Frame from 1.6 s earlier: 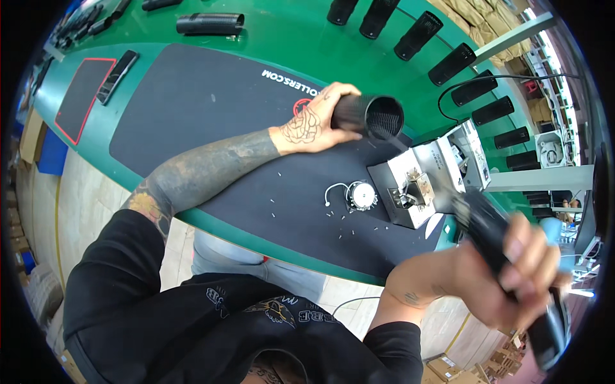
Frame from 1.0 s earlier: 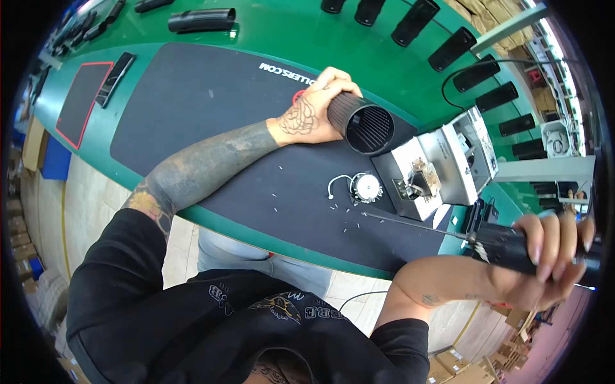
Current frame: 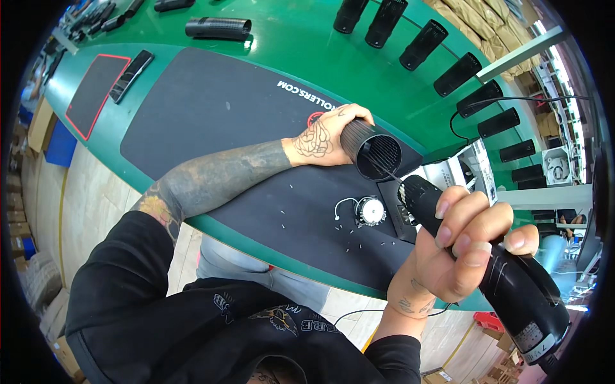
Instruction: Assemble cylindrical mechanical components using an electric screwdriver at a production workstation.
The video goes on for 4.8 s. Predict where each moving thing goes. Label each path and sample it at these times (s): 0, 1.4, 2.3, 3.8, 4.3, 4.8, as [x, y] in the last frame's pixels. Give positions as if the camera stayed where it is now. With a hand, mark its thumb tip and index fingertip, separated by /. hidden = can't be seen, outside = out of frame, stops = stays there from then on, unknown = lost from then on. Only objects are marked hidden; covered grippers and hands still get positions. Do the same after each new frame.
black electric screwdriver: [485, 264] [513, 290] [532, 291] [499, 280] [496, 265] [493, 259]
black perforated cylindrical housing: [370, 149] [374, 115] [276, 16] stops
black perforated cylindrical housing: [385, 22] [385, 22] [385, 22] [385, 167] stops
left hand: [364, 152]/[371, 122] [342, 105]/[352, 78] [363, 52]/[355, 25] [373, 172]/[386, 141] stops
right hand: [464, 266]/[527, 240] [525, 284]/[547, 277] [556, 312]/[573, 269] [498, 284]/[533, 268] [491, 262]/[523, 247] [493, 245]/[525, 241]

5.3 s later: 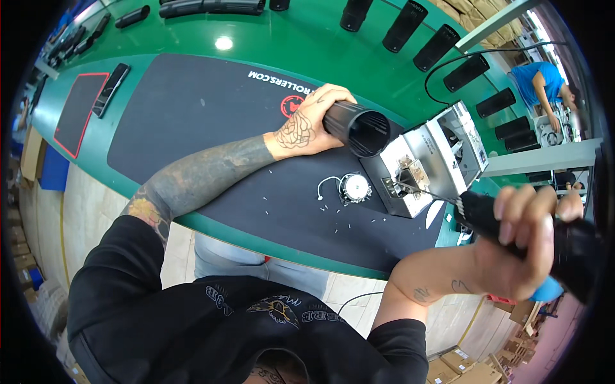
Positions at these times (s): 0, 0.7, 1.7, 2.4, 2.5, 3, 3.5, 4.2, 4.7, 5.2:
black electric screwdriver: [530, 238] [503, 260] [531, 270] [520, 230] [526, 230] [531, 276] [539, 284] [543, 269] stops
black perforated cylindrical housing: [356, 128] [348, 127] [358, 109] [350, 125] [347, 126] [339, 126] [335, 106] [492, 124] [496, 117] [502, 127]
left hand: [347, 135]/[354, 101] [350, 143]/[357, 107] [349, 129]/[352, 90] [350, 135]/[350, 99] [348, 136]/[351, 101] [349, 143]/[355, 104] [380, 166]/[388, 128] [369, 162]/[378, 143] [369, 162]/[376, 141] [368, 157]/[375, 137]
right hand: [545, 231]/[567, 208] [528, 290]/[561, 267] [564, 287]/[579, 262] [537, 235]/[560, 208] [550, 228]/[564, 199] [560, 309]/[575, 283] [564, 315]/[574, 294] [567, 302]/[580, 278] [564, 305]/[580, 278] [561, 301]/[579, 276]

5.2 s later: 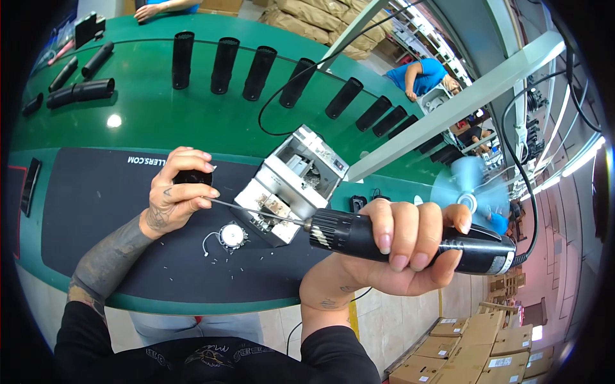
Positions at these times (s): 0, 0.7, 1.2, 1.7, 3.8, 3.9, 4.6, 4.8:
black electric screwdriver: [411, 242] [395, 270] [275, 241] [272, 229] hidden hidden [262, 251] [257, 250]
black perforated cylindrical housing: [192, 180] [198, 190] [193, 198] [190, 190] [188, 198] [186, 197] [189, 191] [190, 190]
left hand: [213, 212]/[215, 193] [223, 199]/[218, 162] [217, 202]/[212, 170] [218, 201]/[211, 165] [212, 200]/[205, 167] [212, 200]/[204, 167] [210, 196]/[204, 164] [209, 195]/[202, 162]
right hand: [456, 258]/[466, 226] [452, 306]/[465, 264] [259, 244]/[308, 197] [268, 220]/[290, 188] unknown

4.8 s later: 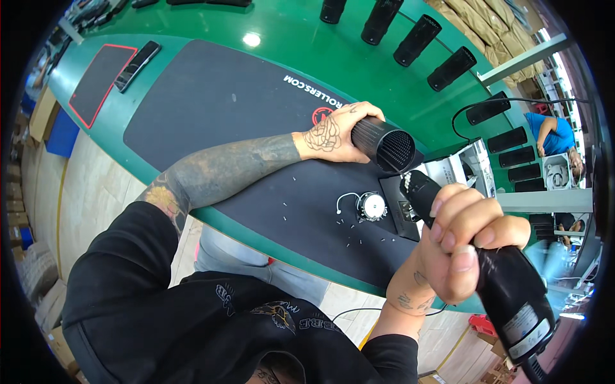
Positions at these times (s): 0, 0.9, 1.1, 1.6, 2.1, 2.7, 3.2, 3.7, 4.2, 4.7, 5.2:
black electric screwdriver: [478, 254] [525, 281] [531, 293] [544, 287] [532, 320] [507, 268] [501, 251] [519, 306] [531, 270] [508, 313] [499, 243]
black perforated cylindrical housing: [382, 145] [273, 39] [273, 35] [259, 32] stops
black perforated cylindrical housing: [381, 20] [381, 20] [381, 20] [367, 1] [403, 134] [391, 161] [391, 162] [392, 140] [394, 152] [386, 155] [390, 147]
left hand: [369, 156]/[382, 121] [262, 41]/[278, 20] [285, 37]/[298, 21] [372, 22]/outside [383, 148]/[395, 110] [377, 170]/[395, 137] [371, 170]/[394, 141] [371, 159]/[390, 123] [374, 164]/[392, 129] [374, 164]/[389, 132] [374, 165]/[386, 128]
right hand: [447, 252]/[495, 236] [557, 303]/[561, 267] [560, 320]/[575, 269] unknown

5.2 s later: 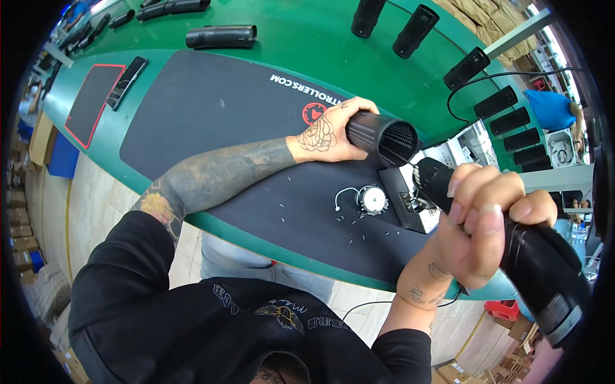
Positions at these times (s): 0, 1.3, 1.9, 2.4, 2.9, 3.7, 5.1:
black electric screwdriver: [500, 238] [502, 293] [483, 246] [539, 254] [521, 310] [490, 249] [544, 295]
black perforated cylindrical housing: [381, 137] [360, 141] [361, 139] [374, 142] [357, 143] [368, 136] [266, 21]
black perforated cylindrical housing: [415, 31] [415, 31] [415, 31] [415, 31] [415, 31] [415, 31] [393, 23]
left hand: [369, 155]/[376, 116] [364, 156]/[371, 117] [367, 153]/[376, 118] [360, 149]/[373, 112] [364, 154]/[372, 117] [360, 131]/[371, 103] [400, 52]/[381, 30]
right hand: [494, 221]/[530, 210] [533, 344]/[561, 324] [459, 235]/[523, 227] [564, 257]/[579, 235] unknown

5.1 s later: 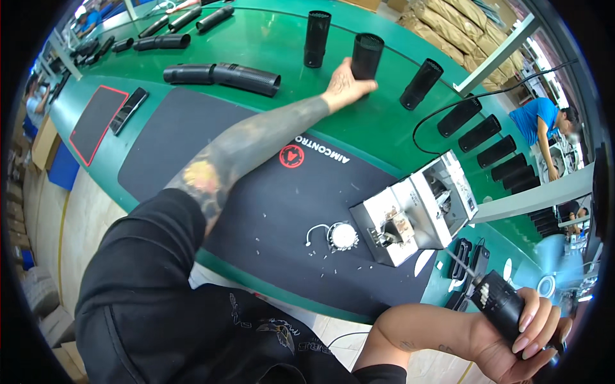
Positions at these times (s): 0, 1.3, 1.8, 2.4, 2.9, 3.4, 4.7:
black electric screwdriver: [519, 319] [453, 282] [457, 282] [448, 268] [502, 298] [498, 336] [497, 296]
black perforated cylindrical housing: [365, 60] [342, 179] [341, 184] [337, 181] [342, 156] [335, 176] [338, 162]
left hand: [373, 88]/[355, 67] [343, 194]/[352, 158] [348, 195]/[354, 159] [347, 194]/[352, 160] [340, 176]/[345, 138] [344, 187]/[347, 151] [338, 174]/[343, 139]

